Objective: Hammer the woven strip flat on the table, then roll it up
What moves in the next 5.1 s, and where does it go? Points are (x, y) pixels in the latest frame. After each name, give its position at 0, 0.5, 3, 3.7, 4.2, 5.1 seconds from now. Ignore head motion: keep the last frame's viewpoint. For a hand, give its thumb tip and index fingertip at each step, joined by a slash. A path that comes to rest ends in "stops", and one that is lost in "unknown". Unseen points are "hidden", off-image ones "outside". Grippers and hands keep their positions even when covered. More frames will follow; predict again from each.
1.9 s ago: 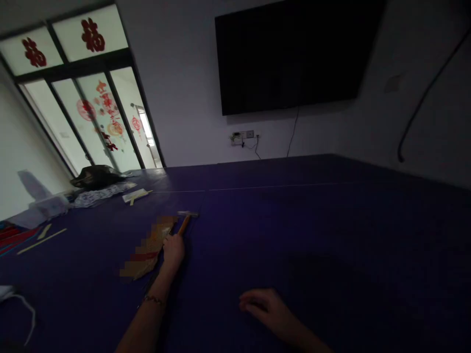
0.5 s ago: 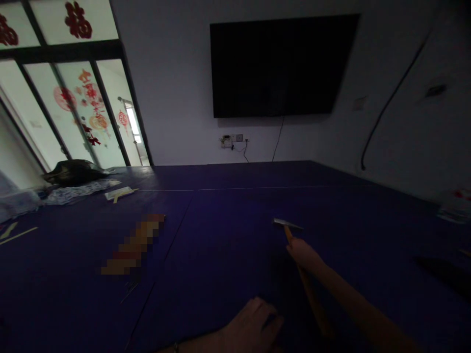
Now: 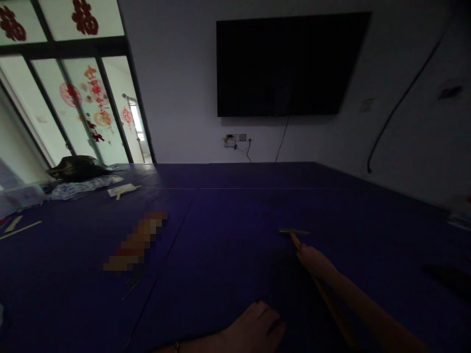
brown cardboard strip with red tape: (137, 242) (137, 242) (154, 214) (234, 270) (240, 260) (236, 262)
left hand: outside/(283, 327) outside/(282, 329) (157, 221)/(152, 215) (222, 278)/(228, 253) (243, 278)/(253, 266) (242, 284)/(247, 267)
right hand: (298, 253)/(298, 255) (297, 250)/(298, 253) (275, 264)/(272, 262) (252, 269)/(248, 265) (258, 265)/(252, 262) (268, 267)/(265, 256)

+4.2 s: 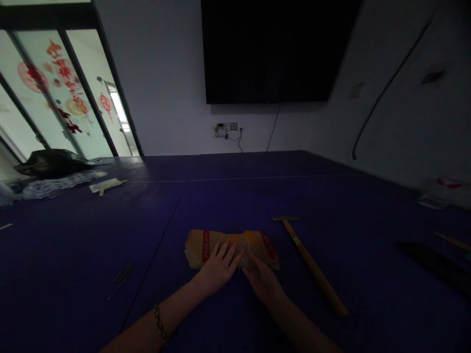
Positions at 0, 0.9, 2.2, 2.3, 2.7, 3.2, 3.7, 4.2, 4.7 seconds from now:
brown cardboard strip with red tape: (231, 249) (227, 252) (223, 251) stops
thin metal nail: hidden hidden hidden hidden hidden hidden (183, 259) (245, 244) (248, 246)
left hand: (234, 266)/(244, 254) (233, 272)/(238, 256) (102, 326)/(125, 305) unknown
right hand: (249, 253)/(243, 250) (258, 254)/(255, 244) (245, 264)/(236, 260) (245, 264)/(236, 260) (245, 265)/(235, 260) (245, 265)/(236, 263) (249, 255)/(244, 247) (250, 257)/(248, 241) (250, 258)/(248, 244)

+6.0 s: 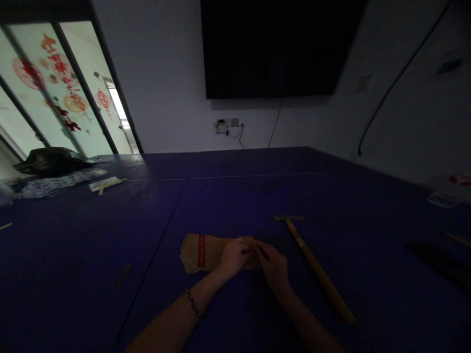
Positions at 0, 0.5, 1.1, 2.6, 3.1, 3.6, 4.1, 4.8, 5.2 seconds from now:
hammer with wooden handle: (311, 260) (311, 260) (311, 256) hidden hidden hidden (308, 270) (299, 272) (296, 272)
right hand: (258, 249)/(251, 245) (254, 247)/(249, 245) (311, 260)/(319, 265) unknown

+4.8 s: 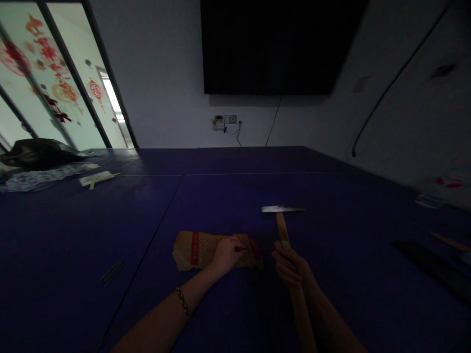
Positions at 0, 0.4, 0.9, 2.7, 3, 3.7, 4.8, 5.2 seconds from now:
hammer with wooden handle: (291, 269) (288, 269) (288, 269) (285, 264) (284, 264) (280, 268) (284, 274) (283, 274)
thin metal nail: hidden hidden hidden hidden (130, 253) (238, 243) (241, 247) (242, 248)
left hand: (246, 252)/(249, 253) (248, 251)/(249, 253) (245, 253)/(250, 244) (116, 277)/(121, 277) (128, 267)/(130, 271) (239, 246)/(239, 249) (243, 250)/(243, 255) (243, 251)/(243, 257)
right hand: (280, 249)/(284, 254) (276, 252)/(279, 255) (275, 253)/(279, 255) (273, 245)/(277, 249) (273, 246)/(277, 252) (267, 250)/(269, 250) (267, 252)/(272, 254) (267, 251)/(271, 254)

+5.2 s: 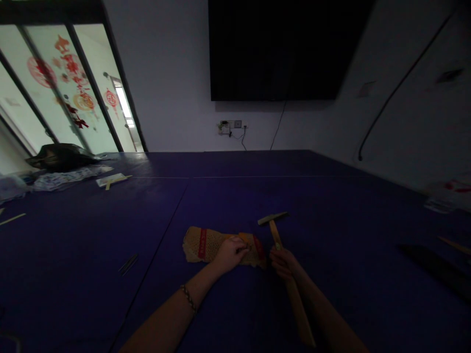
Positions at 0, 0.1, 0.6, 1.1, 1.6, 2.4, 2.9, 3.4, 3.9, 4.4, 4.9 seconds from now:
hammer with wooden handle: (287, 273) (287, 273) (288, 273) (287, 273) (280, 267) (267, 259) (267, 262) (267, 276) (268, 279) (261, 283) (263, 281)
right hand: (271, 251)/(276, 254) (271, 251)/(276, 254) (271, 251)/(275, 253) (271, 250)/(276, 254) (260, 249)/(271, 251) (248, 243)/(258, 244) (245, 241)/(258, 247) (254, 258)/(252, 279) (254, 265)/(256, 285) (248, 269)/(255, 288) (249, 270)/(256, 290)

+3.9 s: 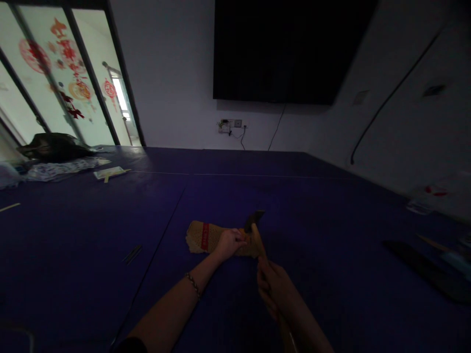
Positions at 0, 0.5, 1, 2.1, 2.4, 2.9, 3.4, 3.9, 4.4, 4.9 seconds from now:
hammer with wooden handle: (268, 269) (262, 273) (264, 271) (269, 270) (269, 271) (284, 251) (287, 257) stops
left hand: (247, 245)/(246, 247) (246, 245)/(245, 248) (247, 245)/(246, 247) (253, 244)/(249, 245) (252, 245)/(249, 245) (254, 248)/(247, 238) (246, 251)/(241, 225) (150, 251)/(152, 252) (134, 262)/(139, 263) (134, 257)/(140, 257)
right hand: (255, 256)/(257, 275) (250, 260)/(255, 278) (251, 260)/(256, 279) (257, 258)/(262, 276) (257, 259)/(261, 275) (278, 226)/(278, 241) (281, 234)/(285, 244) stops

